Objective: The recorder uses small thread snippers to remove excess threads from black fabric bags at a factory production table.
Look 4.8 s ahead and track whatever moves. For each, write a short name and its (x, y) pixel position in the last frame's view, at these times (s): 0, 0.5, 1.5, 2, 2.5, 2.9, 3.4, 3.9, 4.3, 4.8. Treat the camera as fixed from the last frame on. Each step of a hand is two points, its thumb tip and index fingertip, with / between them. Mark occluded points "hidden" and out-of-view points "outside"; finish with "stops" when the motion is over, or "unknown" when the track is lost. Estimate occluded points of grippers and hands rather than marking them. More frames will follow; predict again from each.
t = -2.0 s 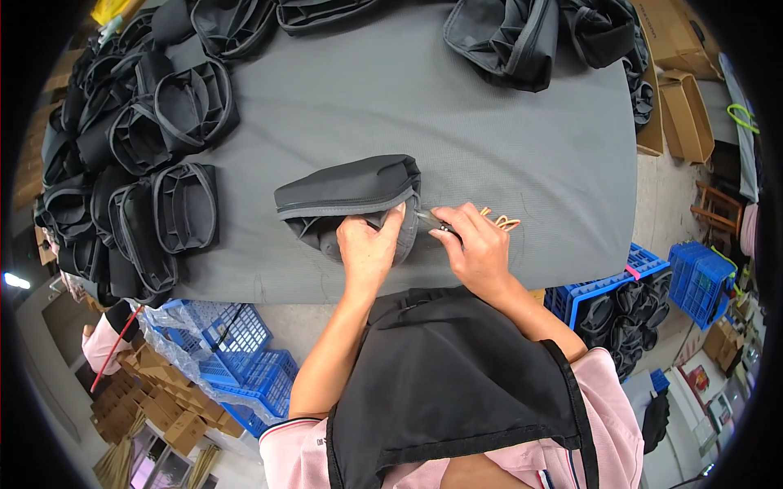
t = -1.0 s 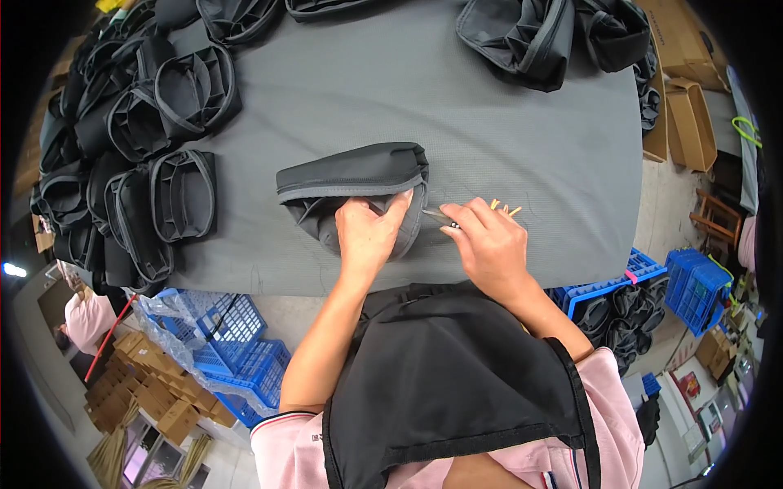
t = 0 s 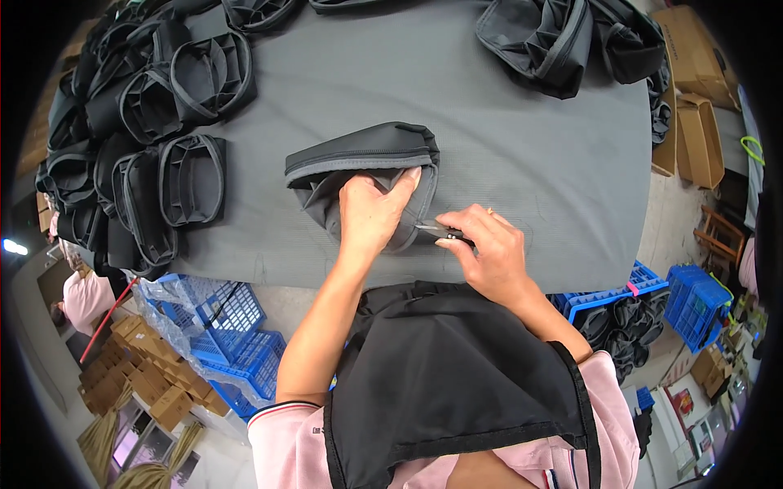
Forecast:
black zippered fabric bag: (365, 181) (366, 178) (374, 197) (375, 196) (369, 209) (366, 217) (364, 214) (373, 198) stops
small black thread snippers: (445, 232) (438, 208) (479, 218) (455, 230) (466, 225) (442, 220) (457, 225) (449, 190) (450, 167) (455, 208)
left hand: (414, 171)/(404, 180) (402, 203)/(389, 189) (430, 239)/(423, 227) (433, 237)/(424, 227) (414, 233)/(398, 251) (395, 247)/(382, 266) (379, 222)/(377, 229) (391, 181)/(393, 181) (425, 178)/(406, 169) (423, 175)/(408, 164)
right hand: (442, 239)/(446, 221) (419, 222)/(417, 198) (460, 223)/(467, 201) (458, 237)/(459, 219) (459, 234)/(458, 216) (436, 233)/(432, 213) (447, 234)/(446, 212) (422, 192)/(437, 190) (433, 175)/(437, 171) (443, 215)/(446, 199)

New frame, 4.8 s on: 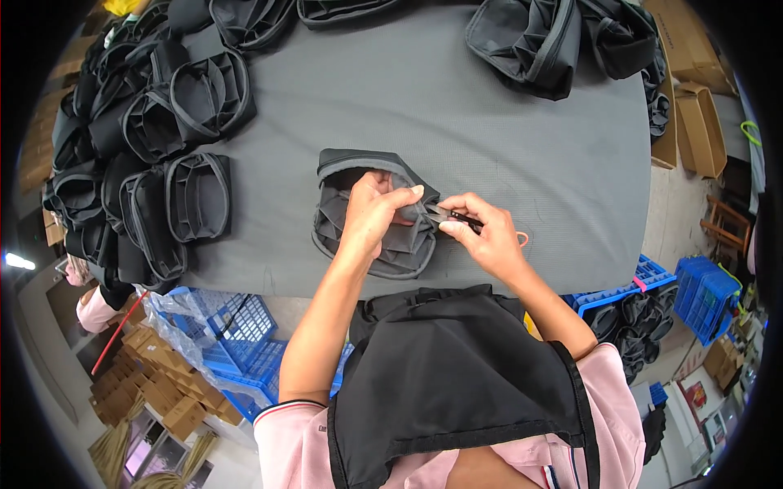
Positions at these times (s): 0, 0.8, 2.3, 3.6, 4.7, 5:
black zippered fabric bag: (376, 213) (375, 203) (375, 186) (374, 183) (384, 211) (385, 215)
small black thread snippers: (454, 216) (462, 208) (455, 200) (485, 200) (454, 200) (440, 194)
left hand: (421, 185)/(407, 175) (428, 203)/(397, 195) (424, 178)/(406, 185) (429, 180)/(412, 166) (406, 190)/(412, 183) (417, 201)/(416, 201)
right hand: (443, 224)/(445, 208) (440, 217)/(449, 200) (459, 209)/(459, 193) (466, 202)/(481, 181) (450, 211)/(455, 194) (443, 201)/(443, 181)

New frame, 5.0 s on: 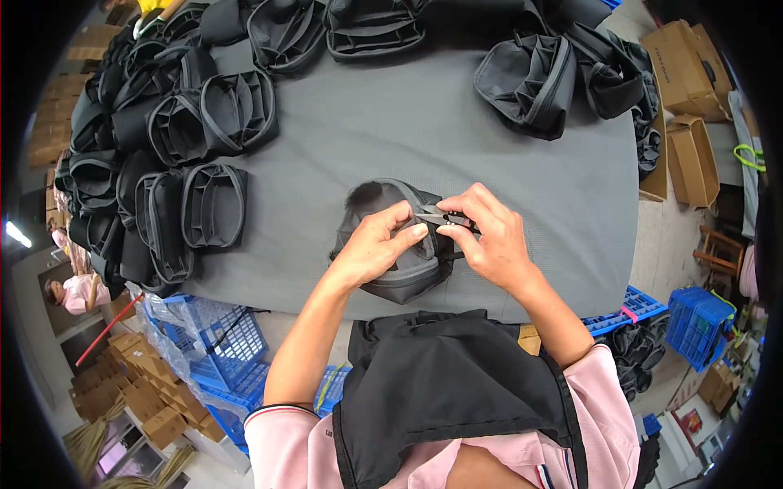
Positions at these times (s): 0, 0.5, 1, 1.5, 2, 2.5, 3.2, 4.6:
black zippered fabric bag: (391, 240) (407, 242) (294, 143) (212, 30) stops
black zippered fabric bag: (288, 34) (288, 34) (288, 34) (288, 34) (301, 69) (371, 201) (365, 213) (376, 210)
small black thread snippers: (445, 220) (445, 223) (467, 210) (392, 119) (405, 169) (458, 208) (467, 249) (460, 255)
left hand: (424, 225)/(423, 226) (425, 234)/(429, 231) (234, 140)/(227, 147) (249, 30)/(236, 6) (252, 106)/(245, 64) (376, 250)/(361, 219) (402, 221)/(396, 217) (421, 213)/(398, 227)
right hand: (447, 227)/(449, 208) (449, 229)/(452, 213) (444, 211)/(445, 202) (369, 121)/(365, 135) (385, 174)/(387, 162) (426, 216)/(435, 206) (451, 254)/(458, 238) (450, 261)/(452, 242)

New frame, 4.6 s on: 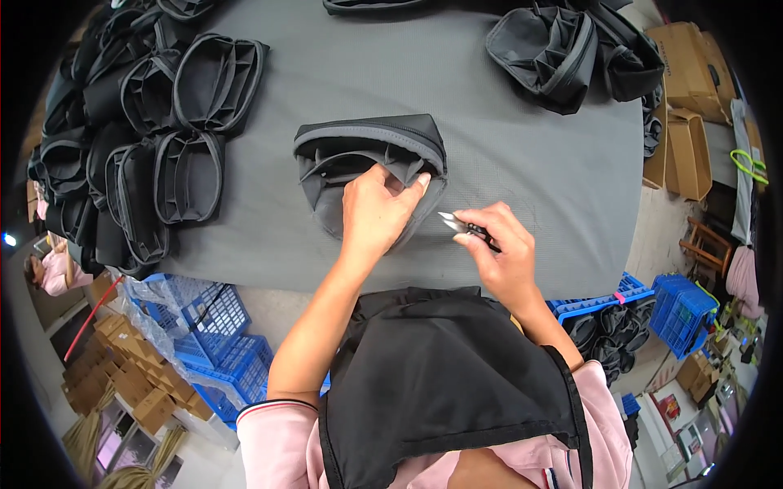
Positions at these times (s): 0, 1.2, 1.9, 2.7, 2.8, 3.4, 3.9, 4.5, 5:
black zippered fabric bag: (371, 175) (382, 186) (377, 229) (382, 234) (381, 236) (380, 243) (380, 246) (391, 263) (390, 266)
small black thread snippers: (470, 229) (437, 206) (478, 232) (471, 244) (470, 245) (458, 258) (460, 261) (469, 281) (458, 276)
left hand: (426, 179)/(398, 194) (416, 219)/(404, 206) (443, 242)/(437, 230) (445, 258)/(438, 241) (445, 261)/(437, 242) (431, 286)/(424, 262) (424, 291)/(415, 271) (411, 289)/(420, 276) (409, 292)/(421, 278)
right hand: (458, 234)/(462, 214) (431, 215)/(431, 206) (471, 238)/(479, 218) (468, 251)/(472, 233) (468, 253)/(474, 235) (464, 265)/(467, 245) (460, 268)/(463, 253) (464, 290)/(462, 273) (452, 283)/(452, 266)

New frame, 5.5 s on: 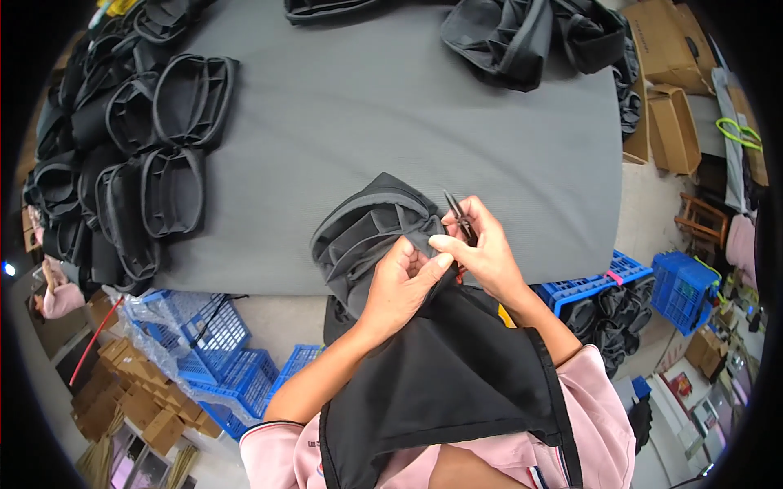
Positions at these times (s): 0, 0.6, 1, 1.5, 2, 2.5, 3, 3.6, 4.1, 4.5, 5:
black zippered fabric bag: (377, 240) (381, 252) (374, 250) (379, 239) (392, 229) (365, 230) (365, 243) (356, 200) (359, 195) (359, 214) (360, 216)
small black thread snippers: (461, 219) (472, 229) (467, 226) (446, 171) (436, 179) (437, 193) (419, 195) (439, 186) (414, 243) (421, 168) (448, 233)
left hand: (441, 258)/(438, 251) (445, 267)/(431, 271) (440, 267)/(423, 271) (459, 240)/(444, 241) (466, 246)/(453, 226) (422, 255)/(411, 244) (376, 269)/(375, 240) (318, 166)/(340, 162) (382, 227)/(390, 213) (412, 193)/(390, 199) (410, 186)/(393, 192)
right hand: (436, 241)/(447, 226) (457, 250)/(456, 242) (453, 243)/(449, 240) (429, 185)/(433, 183) (437, 186)/(442, 173) (419, 194)/(406, 194) (401, 196)/(382, 203) (413, 186)/(410, 188) (398, 239)/(418, 234) (406, 185)/(410, 186) (435, 236)/(442, 218)

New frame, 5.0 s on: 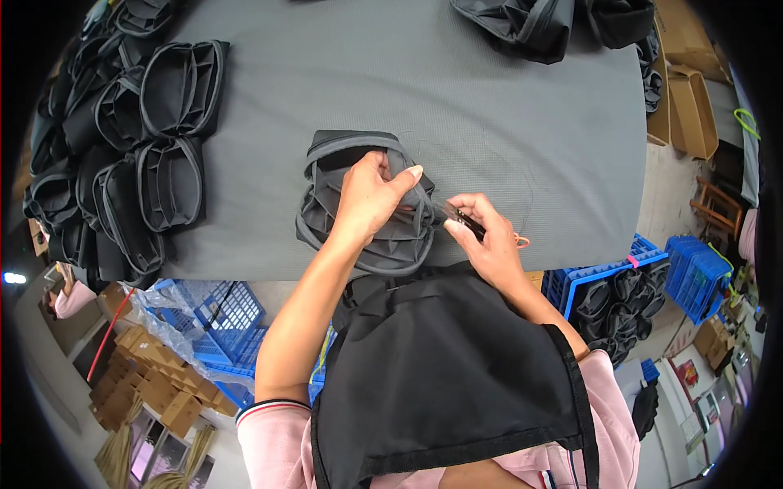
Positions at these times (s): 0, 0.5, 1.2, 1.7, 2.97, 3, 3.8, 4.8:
small black thread snippers: (461, 219) (444, 205) (437, 178) (455, 190) (420, 158) (418, 157) (462, 195) (433, 209)
left hand: (420, 168)/(401, 174) (418, 166)/(401, 174) (403, 194)/(376, 192) (404, 179)/(387, 189) (410, 197)/(389, 197) (411, 199)/(389, 198) (409, 178)/(393, 168) (383, 181)/(382, 179)
right hand: (448, 222)/(455, 202) (446, 212)/(449, 195) (419, 191)/(424, 185) (441, 196)/(444, 179) (402, 183)/(419, 168) (399, 181)/(416, 168) (446, 200)/(457, 182) (436, 219)/(431, 199)

